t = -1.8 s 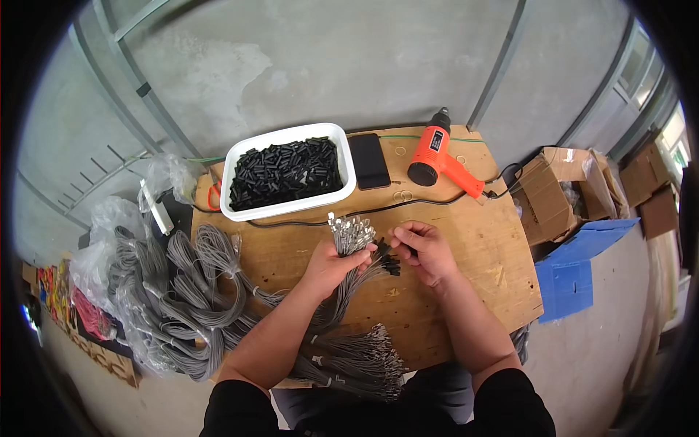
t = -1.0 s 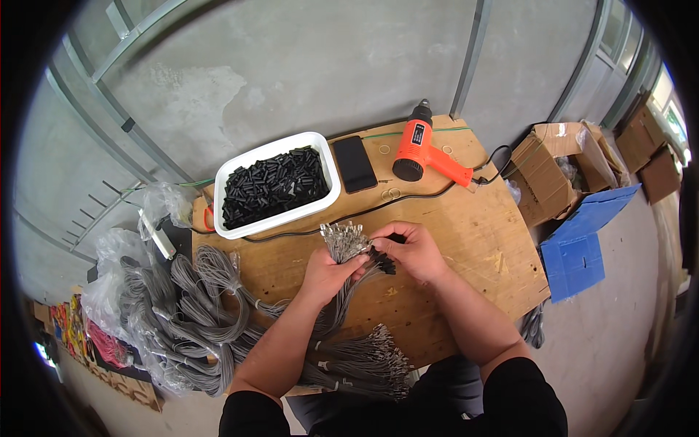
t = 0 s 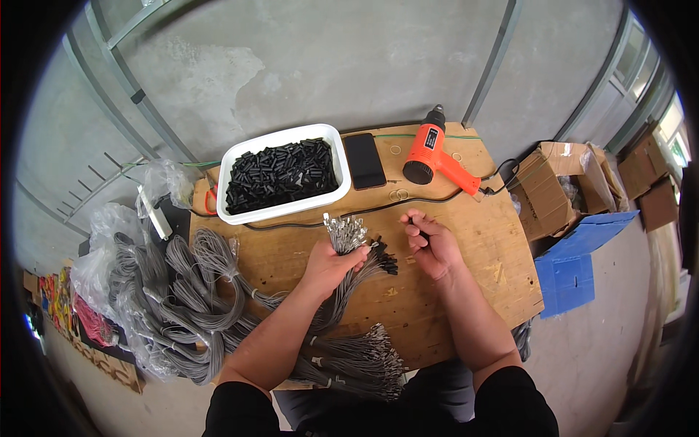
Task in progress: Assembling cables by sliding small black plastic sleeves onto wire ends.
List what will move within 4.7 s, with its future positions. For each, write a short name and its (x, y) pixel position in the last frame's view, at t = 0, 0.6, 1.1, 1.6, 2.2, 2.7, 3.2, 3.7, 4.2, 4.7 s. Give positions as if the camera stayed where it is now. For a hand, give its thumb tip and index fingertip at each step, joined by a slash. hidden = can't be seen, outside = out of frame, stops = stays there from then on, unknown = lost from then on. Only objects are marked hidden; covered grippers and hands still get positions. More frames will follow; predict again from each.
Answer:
handful of small black sleeves: (422, 233) (406, 242) (398, 239) (402, 238) (404, 237) (403, 239) (402, 240) (403, 249) stops
right hand: (418, 218)/(410, 212) (400, 227)/(393, 221) (389, 244)/(387, 235) (387, 244)/(385, 236) (389, 240)/(388, 236) (387, 243)/(386, 238) (385, 243)/(388, 242) (393, 233)/(394, 235) (391, 235)/(391, 239) unknown

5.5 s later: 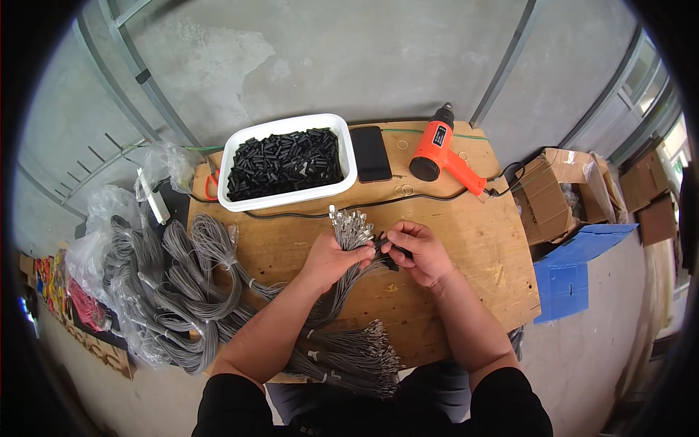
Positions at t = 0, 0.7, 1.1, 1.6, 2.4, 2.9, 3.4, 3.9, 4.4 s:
handful of small black sleeves: (403, 250) (405, 241) (399, 236) (397, 235) (410, 230) (405, 232) (406, 238) (418, 228) (411, 244)
right hand: (392, 233)/(388, 236) (395, 227)/(387, 223) (381, 235)/(371, 234) (380, 234)/(372, 235) (390, 222)/(385, 219) (387, 231)/(385, 233) (386, 237)/(387, 238) (418, 215)/(407, 207) (402, 226)/(395, 222)

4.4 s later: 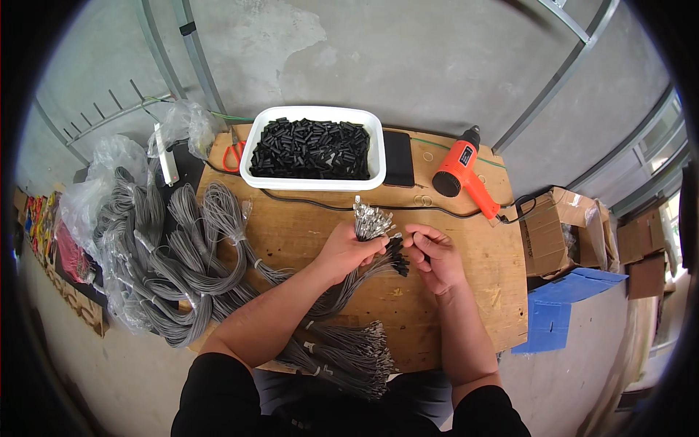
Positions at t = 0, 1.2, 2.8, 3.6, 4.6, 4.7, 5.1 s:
right hand: (419, 234)/(413, 229) (409, 240)/(406, 232) (414, 234)/(405, 238) (431, 230)/(420, 226) (399, 243)/(396, 243) (412, 235)/(406, 234) (428, 231)/(421, 222)

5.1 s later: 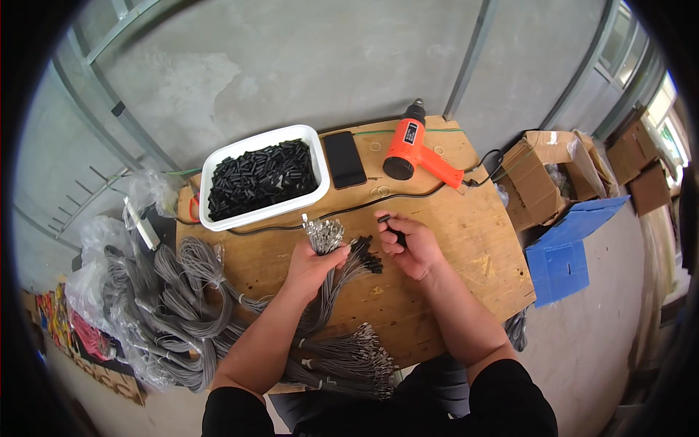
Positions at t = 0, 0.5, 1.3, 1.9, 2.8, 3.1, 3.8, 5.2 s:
small black plastic sleeve: (383, 219) (367, 223) (385, 231) (368, 238) (364, 242) (363, 242) (366, 241) hidden
right hand: (391, 221)/(381, 215) (395, 215)/(390, 214) (397, 229)/(395, 221) (380, 231)/(382, 231) (373, 240)/(370, 232) (371, 240)/(369, 235) (382, 226)/(375, 231) (374, 229)/(367, 226)

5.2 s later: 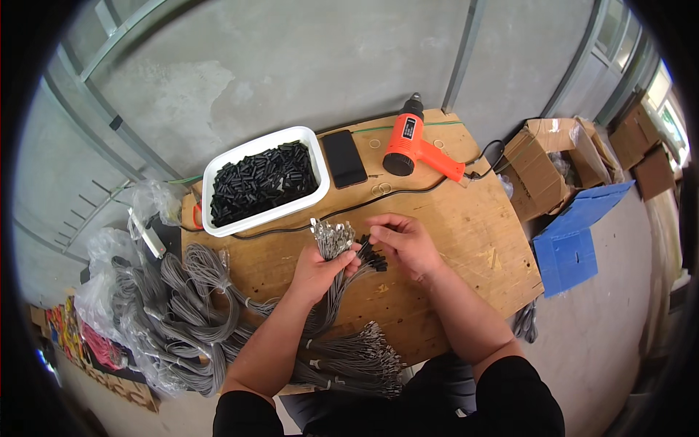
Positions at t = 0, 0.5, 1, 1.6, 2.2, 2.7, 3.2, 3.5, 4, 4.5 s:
handful of small black sleeves: (391, 235) (384, 240) (384, 239) (408, 229) (389, 242) (391, 237) (392, 235) (392, 236) (393, 243) (390, 250)
right hand: (376, 228)/(369, 224) (365, 242)/(358, 237) (366, 241)/(362, 242) (402, 213)/(392, 202) (374, 235)/(370, 230) (375, 238)/(372, 230) (375, 238)/(370, 230) (373, 238)/(370, 232) (383, 224)/(376, 229) (376, 231)/(372, 236)

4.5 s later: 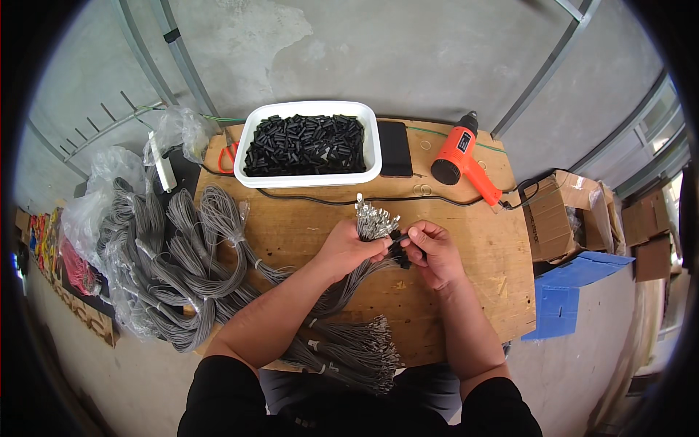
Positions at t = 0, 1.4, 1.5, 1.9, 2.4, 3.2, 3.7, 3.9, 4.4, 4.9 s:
handful of small black sleeves: (421, 250) (424, 238) (424, 240) (424, 239) (421, 238) (421, 245) (420, 236) stops

